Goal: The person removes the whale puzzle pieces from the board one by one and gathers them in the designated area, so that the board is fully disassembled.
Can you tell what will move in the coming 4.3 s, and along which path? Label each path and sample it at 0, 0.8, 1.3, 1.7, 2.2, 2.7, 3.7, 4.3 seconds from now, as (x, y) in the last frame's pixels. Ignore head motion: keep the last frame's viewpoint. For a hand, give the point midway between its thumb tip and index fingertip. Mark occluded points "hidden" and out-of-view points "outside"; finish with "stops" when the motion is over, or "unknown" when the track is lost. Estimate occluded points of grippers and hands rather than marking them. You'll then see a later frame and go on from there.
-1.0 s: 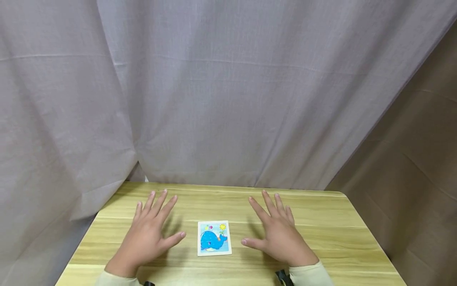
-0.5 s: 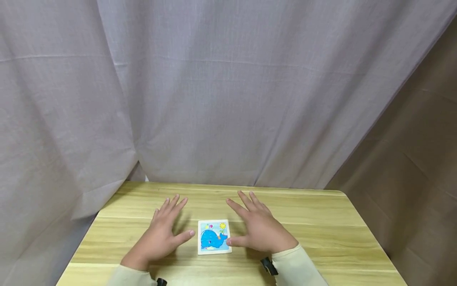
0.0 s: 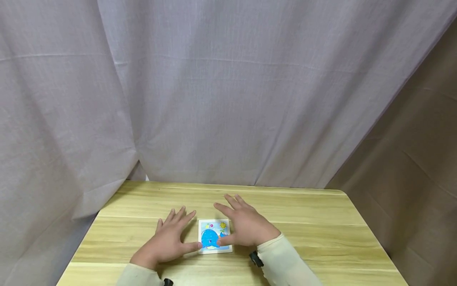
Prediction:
left hand: (207, 225) (208, 231) (210, 232) stops
right hand: (223, 222) (218, 223) (215, 223) (212, 225) (212, 227) stops

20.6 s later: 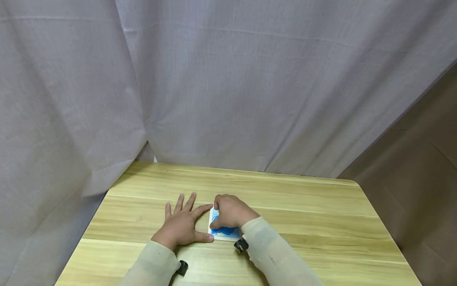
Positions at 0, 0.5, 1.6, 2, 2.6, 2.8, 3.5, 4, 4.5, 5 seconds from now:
right hand: (221, 218) (221, 216) (224, 208) (224, 210) (225, 211) (225, 212) (224, 213) (223, 208) (223, 206) (224, 203)

